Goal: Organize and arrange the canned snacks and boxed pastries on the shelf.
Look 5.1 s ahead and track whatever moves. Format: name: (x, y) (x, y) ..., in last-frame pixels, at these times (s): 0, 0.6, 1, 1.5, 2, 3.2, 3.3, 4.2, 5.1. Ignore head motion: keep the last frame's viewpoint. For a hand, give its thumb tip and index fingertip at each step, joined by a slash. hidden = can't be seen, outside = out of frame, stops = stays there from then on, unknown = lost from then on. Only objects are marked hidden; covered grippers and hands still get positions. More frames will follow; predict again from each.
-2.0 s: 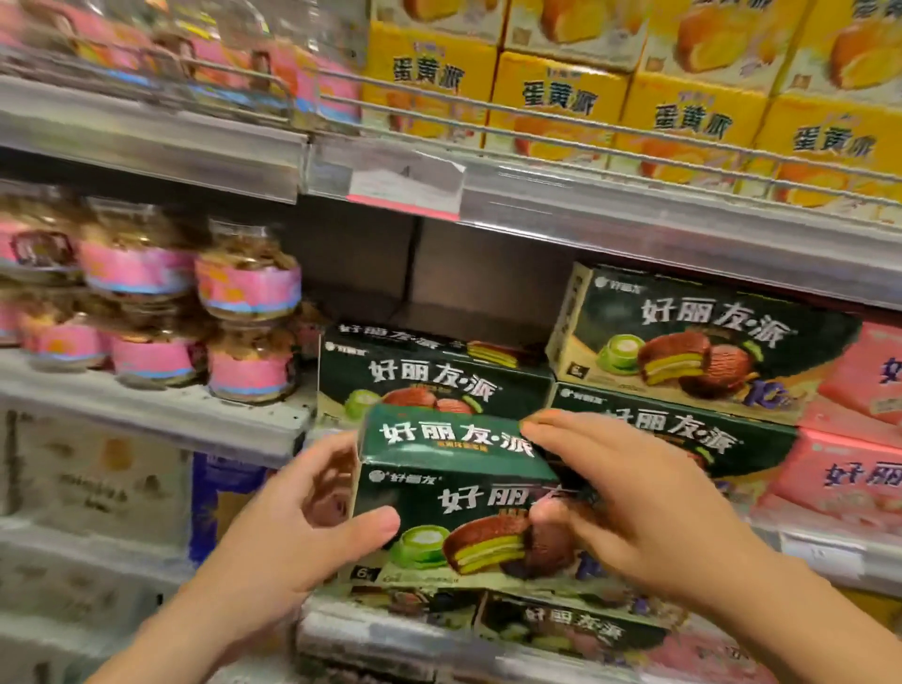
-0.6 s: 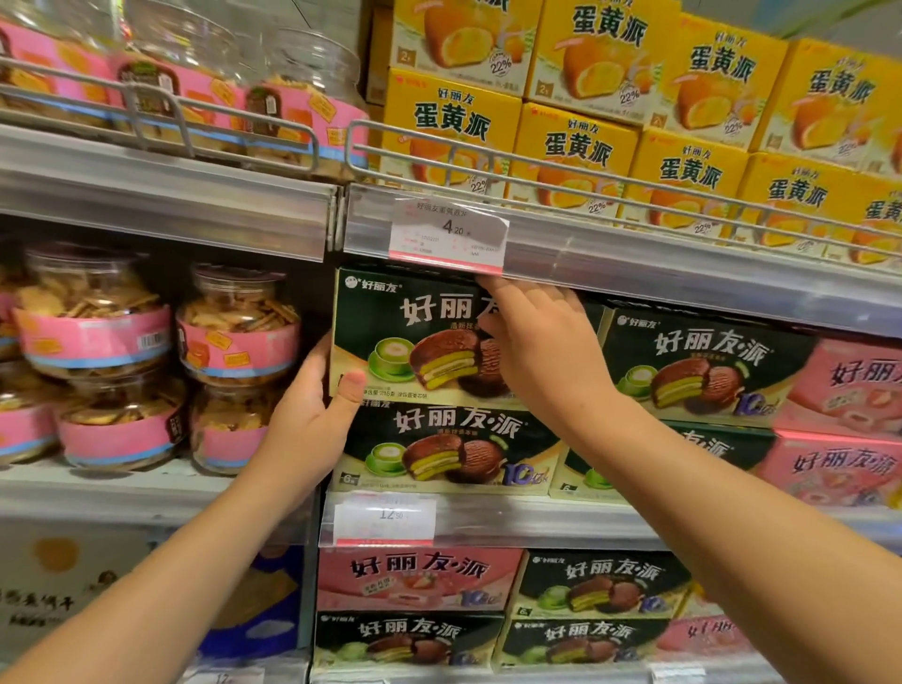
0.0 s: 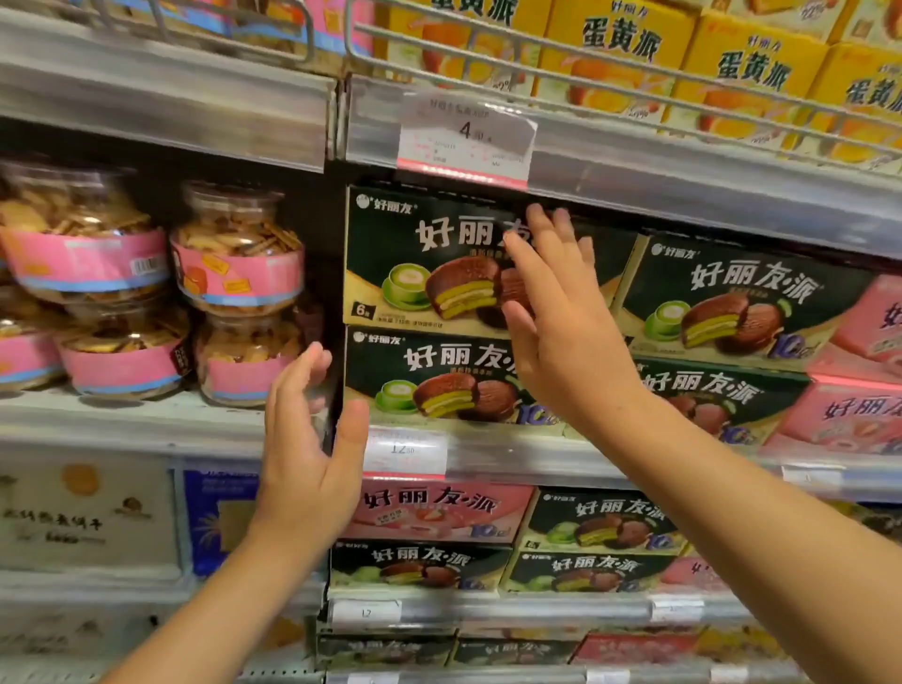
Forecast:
pink strawberry pie box: (430, 511) (430, 511) (426, 524) (420, 662) outside outside outside outside (758, 523)
yellow custard pie box: hidden (765, 527) (765, 527) (765, 527) (765, 527) (777, 526) (773, 526) (736, 670) (717, 675)
left hand: (357, 400)/(325, 343) (371, 523)/(333, 466) (364, 518)/(357, 492) (346, 648)/(329, 563) (639, 683)/(601, 593) (748, 552)/(717, 504) (741, 547)/(713, 495) outside/(688, 655) outside/(655, 674)
right hand: (515, 302)/(513, 238) (509, 494)/(500, 427) (505, 489)/(504, 430) (478, 638)/(546, 556) outside outside outside outside (787, 544)/(826, 534)

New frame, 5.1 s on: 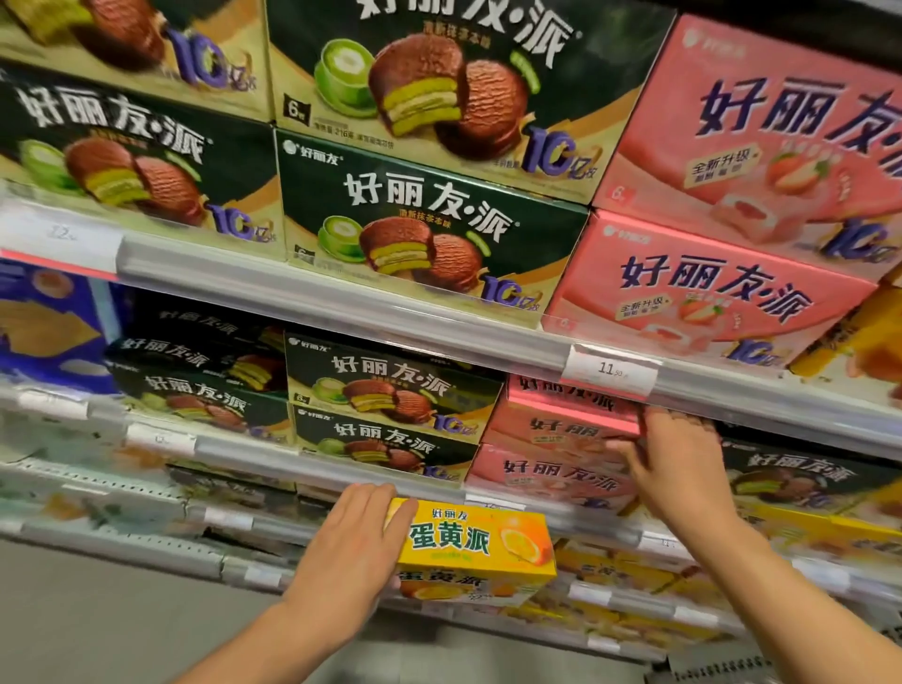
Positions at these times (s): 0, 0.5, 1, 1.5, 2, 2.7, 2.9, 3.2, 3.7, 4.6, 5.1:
pink strawberry pie box: (571, 420) (569, 421) (590, 428) stops
yellow custard pie box: (458, 553) (480, 542) (562, 552) (785, 620) (821, 610) (808, 608) (802, 623) (791, 599) (752, 472) (694, 450) (702, 467)
green matcha pie box: (803, 477) (803, 477) (803, 477) (803, 477) (798, 475) (827, 505) (784, 529) (656, 589) (616, 611) (629, 598) (667, 593)
left hand: (373, 639)/(389, 537) (400, 607)/(416, 514) (505, 600)/(528, 511) outside/(841, 499) (797, 488)/(780, 440) (791, 546)/(805, 474) (728, 580)/(756, 503) (645, 656)/(647, 562) (607, 683)/(593, 581) (626, 659)/(610, 568) (662, 646)/(654, 560)
right hand: (605, 450)/(645, 444) (616, 427)/(627, 419) (621, 588)/(628, 501) (882, 673)/(864, 577) outside outside outside outside (846, 534)/(868, 460) (789, 469)/(819, 480) (797, 626)/(749, 529)

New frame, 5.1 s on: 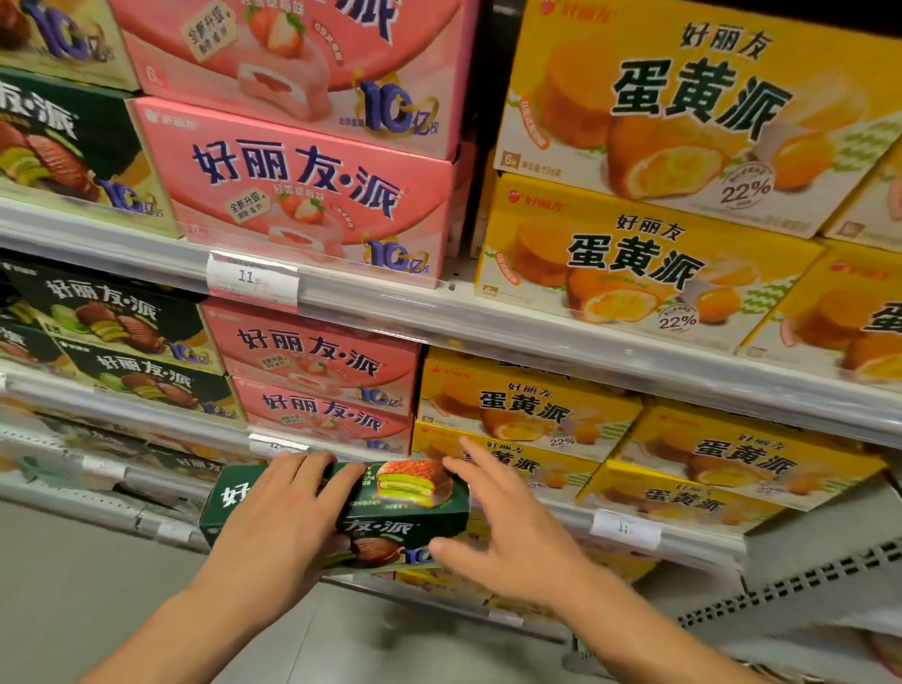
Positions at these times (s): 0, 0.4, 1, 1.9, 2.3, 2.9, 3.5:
green matcha pie box: (338, 513) (144, 535) outside outside outside outside outside
left hand: (328, 566)/(344, 483) (134, 559)/(99, 451) outside outside outside outside outside
right hand: (429, 542)/(436, 452) (216, 540)/(232, 463) outside outside outside outside (68, 295)/(89, 291)

